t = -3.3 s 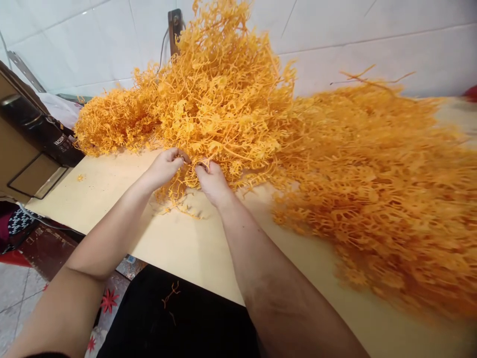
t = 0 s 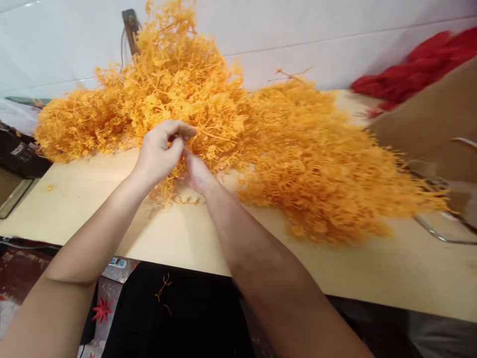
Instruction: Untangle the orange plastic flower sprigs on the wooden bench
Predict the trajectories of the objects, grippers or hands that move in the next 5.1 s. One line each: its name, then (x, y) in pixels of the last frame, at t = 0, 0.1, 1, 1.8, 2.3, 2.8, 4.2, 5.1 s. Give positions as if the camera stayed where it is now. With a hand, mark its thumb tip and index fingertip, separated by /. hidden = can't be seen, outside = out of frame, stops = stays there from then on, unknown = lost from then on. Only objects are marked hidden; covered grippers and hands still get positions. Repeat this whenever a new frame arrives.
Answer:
tangled bunch of orange plastic sprigs: hidden (184, 97) (180, 105) (174, 126) (171, 141) (168, 156) (186, 107) (200, 103)
left hand: (181, 143)/(197, 139) (171, 153)/(178, 151) (163, 149)/(156, 155) (177, 165)/(169, 170) unknown

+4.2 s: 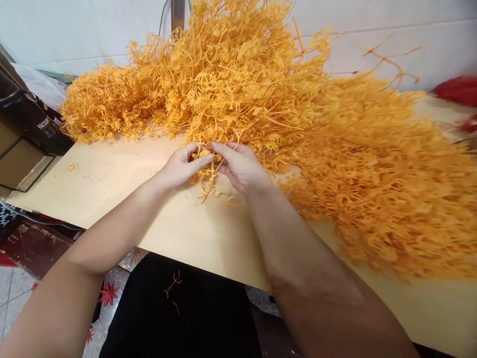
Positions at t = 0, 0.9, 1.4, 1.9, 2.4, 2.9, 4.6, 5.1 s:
tangled bunch of orange plastic sprigs: (242, 85) (258, 82) (252, 83) (251, 82) (250, 84) (248, 79) (248, 79) (243, 80)
small orange plastic sprig: hidden hidden hidden hidden hidden (182, 137) (71, 151) hidden
left hand: (218, 152)/(211, 153) (217, 149)/(196, 162) (184, 144)/(194, 138) (218, 174)/(215, 161) (223, 162)/(214, 167) (198, 125)/(190, 137) (86, 158)/(90, 155) (412, 175)/(463, 160)
right hand: (210, 141)/(211, 147) (215, 143)/(211, 142) (225, 136)/(221, 142) (219, 138)/(221, 143) (218, 144)/(222, 144) (226, 140)/(228, 141) (223, 145)/(215, 145) (211, 149)/(214, 152)

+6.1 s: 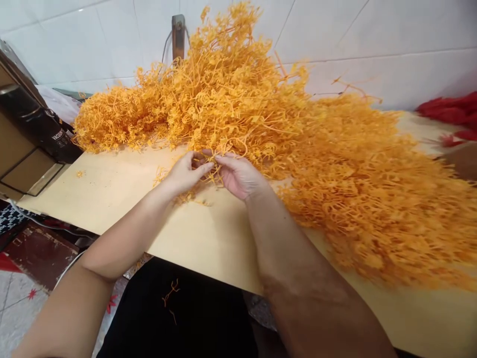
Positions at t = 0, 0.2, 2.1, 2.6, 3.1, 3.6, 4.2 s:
tangled bunch of orange plastic sprigs: (235, 99) (236, 100) (235, 98) (230, 97) (222, 94) stops
left hand: (214, 163)/(208, 160) (205, 156)/(205, 159) (209, 137)/(230, 129) (325, 162)/(344, 158) (229, 160)/(222, 148) (191, 122)/(189, 125) (215, 150)/(218, 149)
right hand: (213, 158)/(209, 155) (207, 155)/(202, 153) (198, 154)/(197, 164) (196, 155)/(194, 166) (187, 151)/(188, 145) (242, 136)/(239, 149) (232, 137)/(238, 144)

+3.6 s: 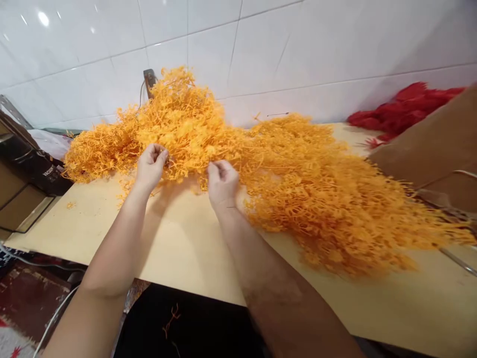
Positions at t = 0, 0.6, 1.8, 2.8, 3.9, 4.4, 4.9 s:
left hand: (167, 154)/(165, 157) (190, 174)/(192, 174) (205, 197)/(200, 203) (191, 208)/(201, 200) (214, 188)/(204, 194) (201, 180)/(192, 184) (189, 195)/(187, 190)
right hand: (208, 162)/(209, 172) (201, 163)/(209, 167) (209, 185)/(213, 193) (217, 177)/(223, 188) (209, 183)/(214, 190) (212, 177)/(218, 186) (228, 174)/(232, 185)

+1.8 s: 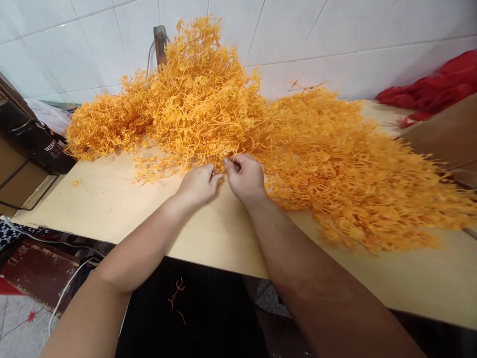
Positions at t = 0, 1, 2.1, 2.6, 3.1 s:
tangled bunch of orange plastic sprigs: (205, 104) (208, 100) (209, 97) (214, 95) (214, 98)
left hand: (220, 174)/(214, 181) (206, 184)/(218, 175) (231, 164)/(219, 171) (219, 154)/(208, 159) (205, 170)/(202, 165)
right hand: (225, 161)/(228, 170) (236, 151)/(241, 164) (231, 156)/(233, 165) (233, 150)/(238, 161) (250, 147)/(255, 160)

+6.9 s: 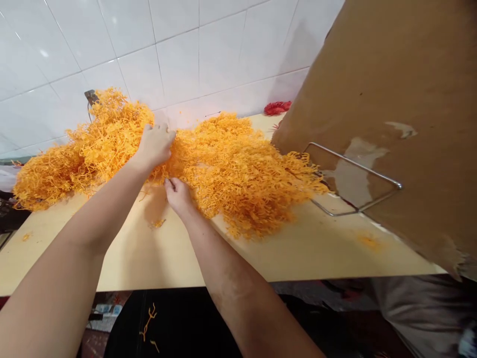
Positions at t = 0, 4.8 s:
tangled bunch of orange plastic sprigs: (119, 139) (103, 167)
left hand: (168, 151)/(172, 141) (99, 191)/(92, 181)
right hand: (164, 181)/(164, 189) (127, 182)/(140, 182)

